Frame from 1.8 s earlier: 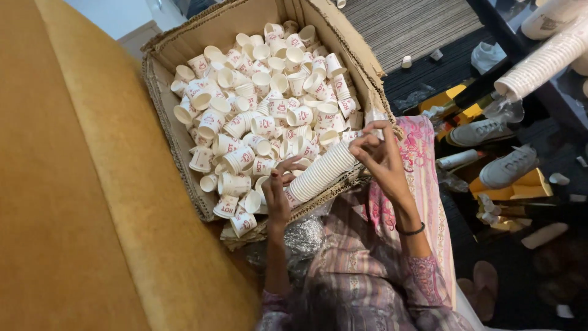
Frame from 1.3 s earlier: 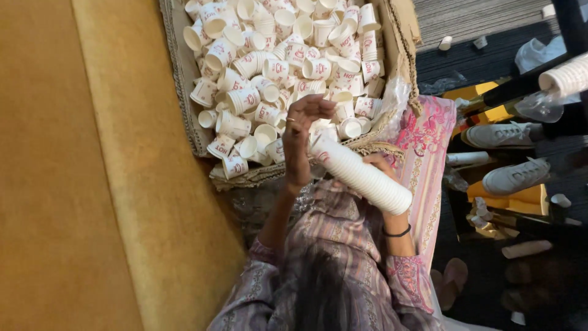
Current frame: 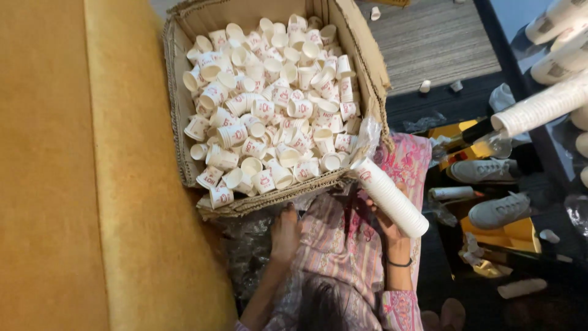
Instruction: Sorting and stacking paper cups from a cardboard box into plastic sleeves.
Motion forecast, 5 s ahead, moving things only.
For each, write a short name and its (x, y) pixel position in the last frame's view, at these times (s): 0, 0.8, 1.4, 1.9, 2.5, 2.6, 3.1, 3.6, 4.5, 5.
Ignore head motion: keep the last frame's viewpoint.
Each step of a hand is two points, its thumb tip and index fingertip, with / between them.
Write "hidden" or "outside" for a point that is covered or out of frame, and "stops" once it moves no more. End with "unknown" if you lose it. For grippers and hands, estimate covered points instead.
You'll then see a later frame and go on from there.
stack of white paper cups: (390, 198) (409, 229) (408, 247) (416, 245) (402, 206) (400, 202) (397, 195) (382, 181) (358, 165) (358, 162)
clear printed plastic sleeve: hidden (315, 121) (345, 145) (353, 124) (369, 128) (362, 132) (361, 134) (370, 139) (356, 162) (358, 162)
left hand: (301, 224)/(291, 207) (340, 158)/(334, 139) (356, 163)/(355, 158) (380, 160)/(381, 153) (371, 180)/(373, 174) (373, 184)/(378, 177) (367, 184)/(366, 182) (366, 188)/(366, 181) (365, 215)/(375, 179) (363, 204)/(372, 181)
right hand: (405, 198)/(397, 184) (419, 219)/(394, 211) (419, 238)/(395, 219) (428, 237)/(404, 216) (401, 221)/(404, 197) (392, 223)/(407, 195) (382, 227)/(409, 179) (384, 211)/(399, 189) (380, 204)/(390, 196) (367, 214)/(368, 202)

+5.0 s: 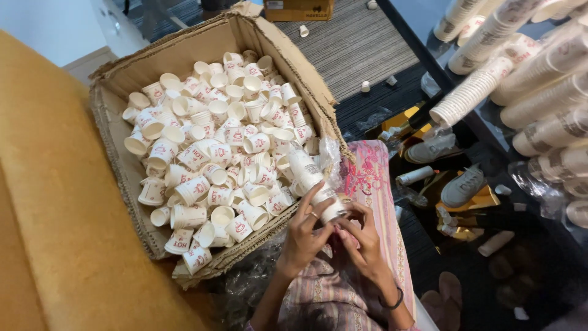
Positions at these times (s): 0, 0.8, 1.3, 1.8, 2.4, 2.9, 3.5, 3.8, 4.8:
stack of white paper cups: (317, 187) outside outside outside stops
clear printed plastic sleeve: (317, 187) outside outside outside stops
stack of white paper cups: hidden hidden hidden hidden hidden (222, 214) (224, 197) (212, 208) (220, 203)
left hand: (334, 224)/(336, 200) (277, 200)/(278, 188) (235, 205)/(233, 195) (235, 207)/(234, 198) (217, 209)/(216, 200) (236, 214)/(221, 194) (232, 210)/(203, 185) (224, 208)/(207, 189) (229, 213)/(207, 192)
right hand: (341, 232)/(339, 219) (533, 189)/outside (554, 184)/outside (530, 197)/(552, 198) (263, 164)/(262, 140) (232, 211)/(226, 199) (240, 193)/(242, 185) (241, 205)/(230, 191) (244, 200)/(244, 193)

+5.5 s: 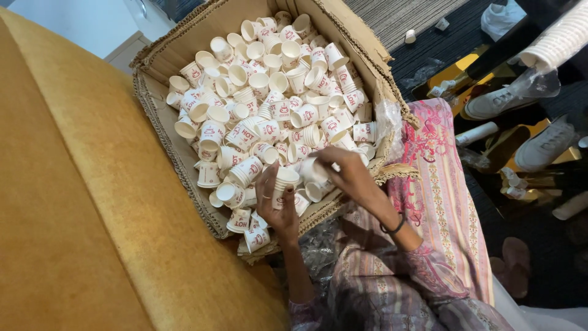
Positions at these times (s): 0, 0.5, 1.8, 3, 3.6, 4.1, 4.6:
stack of white paper cups: (284, 188) (316, 188) (288, 190) hidden hidden hidden (298, 186)
left hand: (289, 188)/(273, 166) (307, 208)/(302, 171) (289, 192)/(265, 168) unknown
right hand: (318, 167)/(311, 157) (336, 171)/(317, 160) (322, 155)/(319, 156) (300, 153)/(287, 138) (336, 135)/(348, 107) (329, 162)/(333, 133) (321, 148)/(332, 145)

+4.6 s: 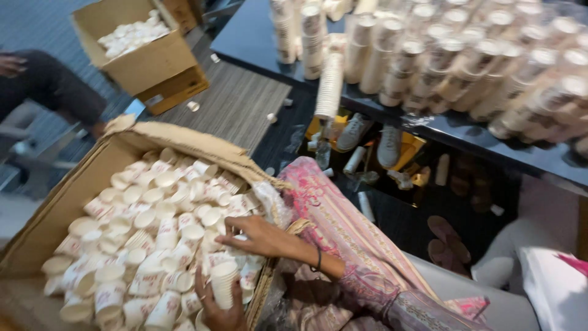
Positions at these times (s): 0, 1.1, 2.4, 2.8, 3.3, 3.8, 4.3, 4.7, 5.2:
stack of white paper cups: (224, 283) (221, 287) (225, 293) (214, 293) outside (201, 304) (243, 282) (248, 273) (222, 281)
left hand: (249, 302)/(218, 290) (226, 286)/(198, 276) (239, 291)/(201, 278) (231, 287)/(197, 279) outside (208, 298)/(173, 298) (256, 277)/(229, 260) (261, 279)/(228, 260) (239, 278)/(202, 270)
right hand: (220, 241)/(234, 232) (241, 257)/(237, 242) (245, 250)/(238, 235) (208, 255)/(201, 246) (151, 329)/(130, 302) (209, 278)/(209, 246) (260, 216)/(253, 206) (242, 243)/(234, 230) (237, 255)/(234, 223)

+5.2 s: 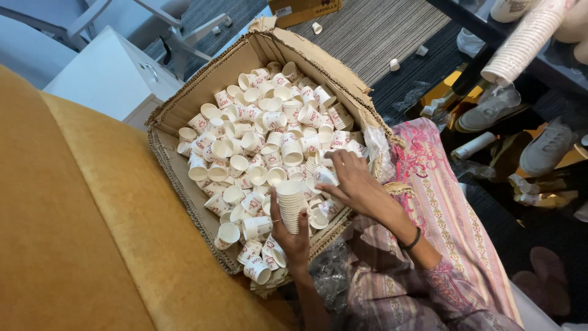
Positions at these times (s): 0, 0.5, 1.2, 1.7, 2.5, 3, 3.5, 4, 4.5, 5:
stack of white paper cups: (292, 207) (297, 211) (305, 223) (296, 205) (283, 197) (340, 202) (430, 209) (447, 192) (448, 198) (450, 198)
left hand: (307, 211)/(278, 190) (306, 214)/(278, 192) (318, 233)/(294, 203) (309, 215)/(277, 196) (293, 209)/(267, 190) (335, 219)/(316, 192) (413, 224)/(414, 197) (340, 255)/(341, 251) (342, 249)/(344, 243) (343, 176)/(356, 161)
right hand: (315, 190)/(320, 160) (333, 172)/(345, 145) (311, 214)/(302, 191) (317, 197)/(310, 170) (331, 165)/(328, 148) (362, 209)/(343, 200) (467, 197)/(413, 187) (470, 187)/(446, 178) (465, 191)/(448, 189) (475, 197)/(444, 182)

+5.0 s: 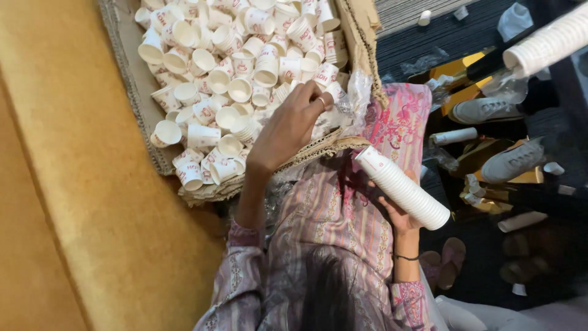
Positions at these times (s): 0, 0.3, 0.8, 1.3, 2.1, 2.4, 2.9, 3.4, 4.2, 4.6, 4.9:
stack of white paper cups: (402, 188) (409, 191) (407, 192) (408, 193) (400, 211) (385, 199) (389, 200) (383, 198) (369, 197) (359, 190) (358, 177)
clear printed plastic sleeve: (333, 114) (312, 106) (324, 98) (283, 81) (297, 124) (301, 125) (342, 110) (341, 113) (347, 105) (344, 102) (307, 88)
left hand: (305, 114)/(327, 103) (247, 118)/(268, 85) (266, 136)/(283, 103) (272, 120)/(266, 120) (345, 148)/(344, 144) (346, 149)/(343, 146) (342, 160)/(343, 154) (338, 162)/(338, 157) (338, 157)/(336, 151) (337, 152)/(336, 143) (334, 152)/(335, 138)
right hand: (425, 196)/(407, 170) (430, 200)/(415, 175) (426, 203)/(413, 178) (424, 199)/(414, 179) (409, 197)/(382, 181) (386, 199)/(384, 183) (389, 199)/(389, 187) (380, 190)/(374, 163) (374, 256)/(359, 174) (352, 239)/(367, 164) (349, 217)/(373, 161)

